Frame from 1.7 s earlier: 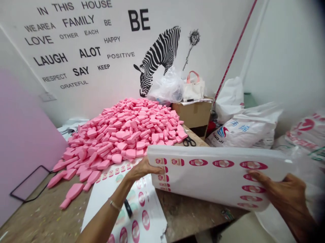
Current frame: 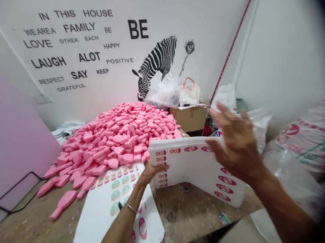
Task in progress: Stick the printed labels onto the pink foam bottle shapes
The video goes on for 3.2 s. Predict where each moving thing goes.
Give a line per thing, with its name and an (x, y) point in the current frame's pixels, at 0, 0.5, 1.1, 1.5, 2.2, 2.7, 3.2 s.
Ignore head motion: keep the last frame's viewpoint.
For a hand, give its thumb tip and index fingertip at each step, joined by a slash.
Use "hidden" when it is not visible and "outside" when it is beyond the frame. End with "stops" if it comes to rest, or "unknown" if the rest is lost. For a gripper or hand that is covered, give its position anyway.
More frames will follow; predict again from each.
stack of white label sheets: (196, 165) (193, 165) (191, 168) (194, 169) (204, 171) (203, 155) (197, 165)
left hand: (169, 167)/(167, 158) (168, 166)/(166, 161) (169, 165)/(167, 160) (168, 168)/(165, 162) (167, 163)/(164, 159) (168, 156)/(164, 152) (167, 155)/(157, 146)
right hand: (202, 141)/(206, 116) (152, 156)/(151, 136) (180, 159)/(179, 133) (210, 149)/(206, 135) (243, 173)/(253, 156) (228, 163)/(234, 160) (228, 167)/(233, 166)

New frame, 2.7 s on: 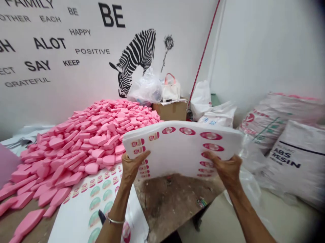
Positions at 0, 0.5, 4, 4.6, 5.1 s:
stack of white label sheets: (180, 150) (180, 160) (184, 180) stops
black tweezers: (102, 217) (102, 217) (102, 217) (139, 159) (122, 174)
left hand: (150, 154)/(146, 151) (148, 154)/(138, 146) (45, 229)/(56, 225) outside/(88, 241) outside/(90, 239)
right hand: (204, 154)/(209, 151) (205, 158)/(209, 156) (127, 190)/(134, 197) (135, 163)/(139, 160) unknown

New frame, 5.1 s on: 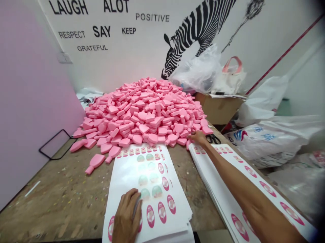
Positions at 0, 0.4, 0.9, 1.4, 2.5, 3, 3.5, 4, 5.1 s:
black tweezers: (174, 156) (158, 168) (156, 188) (153, 191) (155, 189) (150, 198) (157, 180) (162, 147) (167, 182)
pink foam bottle: hidden (151, 193) (126, 207) (130, 201) (128, 202) (126, 207) (122, 206) (97, 204) (78, 203)
round green printed label: hidden hidden hidden (143, 195) (138, 196) (131, 207) (126, 207) (98, 205) (77, 204)
left hand: (139, 202)/(142, 193) (145, 197)/(150, 190) (132, 197)/(137, 198) (136, 195)/(139, 193) (118, 194)/(135, 188) (117, 195)/(136, 187) (135, 202)/(137, 194) (95, 196)/(104, 199) (148, 193)/(150, 195)

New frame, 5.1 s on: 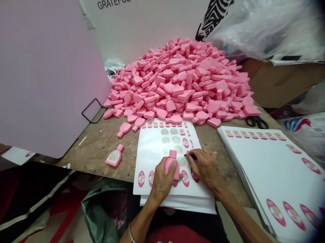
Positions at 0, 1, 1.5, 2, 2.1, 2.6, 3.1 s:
black tweezers: (192, 156) (190, 161) (193, 164) (189, 163) (193, 157) (182, 150) (184, 155)
pink foam bottle: (172, 166) (172, 165) (172, 164) (170, 164) (169, 164) (146, 154) (130, 147)
round green printed label: (182, 162) (180, 162) (174, 166) (172, 166) (170, 166) (145, 155) (129, 147)
left hand: (176, 161)/(176, 163) (177, 159)/(177, 159) (159, 154)/(172, 156) (170, 158)/(173, 156) (178, 166)/(176, 160) unknown
right hand: (188, 155)/(188, 156) (185, 160)/(189, 160) (180, 160)/(177, 158) (178, 161)/(177, 158) (177, 162)/(180, 151) (186, 154)/(181, 150) outside

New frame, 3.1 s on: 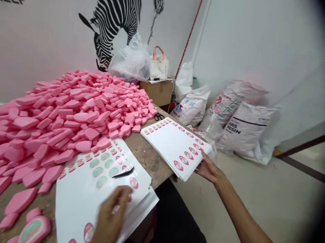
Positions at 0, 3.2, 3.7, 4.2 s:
stack of white label sheets: (175, 145) (203, 198) (192, 194) (192, 194)
right hand: (200, 152)/(195, 154) (223, 182)/(219, 183) unknown

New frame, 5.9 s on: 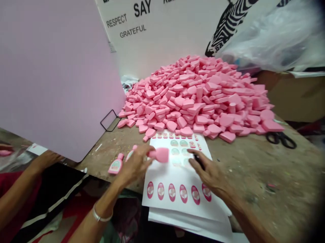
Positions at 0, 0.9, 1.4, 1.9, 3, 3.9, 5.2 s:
black tweezers: (199, 161) (198, 163) (201, 168) (201, 168) (201, 173) (199, 170) (187, 159)
pink foam bottle: (160, 155) (173, 184) (182, 169) (183, 170) (181, 169) (182, 168) (132, 174)
pink foam bottle: (186, 132) (186, 132) (186, 132) (186, 132) (186, 132) (186, 132) (164, 163)
round green printed label: hidden (190, 167) (190, 167) (192, 168) (183, 171) (183, 170) hidden
left hand: (151, 156)/(153, 152) (182, 184)/(180, 182) (189, 165)/(187, 164) (189, 166)/(187, 164) (171, 158)/(186, 161) (187, 168)/(188, 162) (167, 159)/(169, 160)
right hand: (190, 162)/(187, 157) (197, 162)/(194, 163) (198, 166)/(198, 167) (197, 166)/(198, 168) (191, 169)/(188, 164) (193, 168)/(190, 164) (186, 160)/(186, 160)

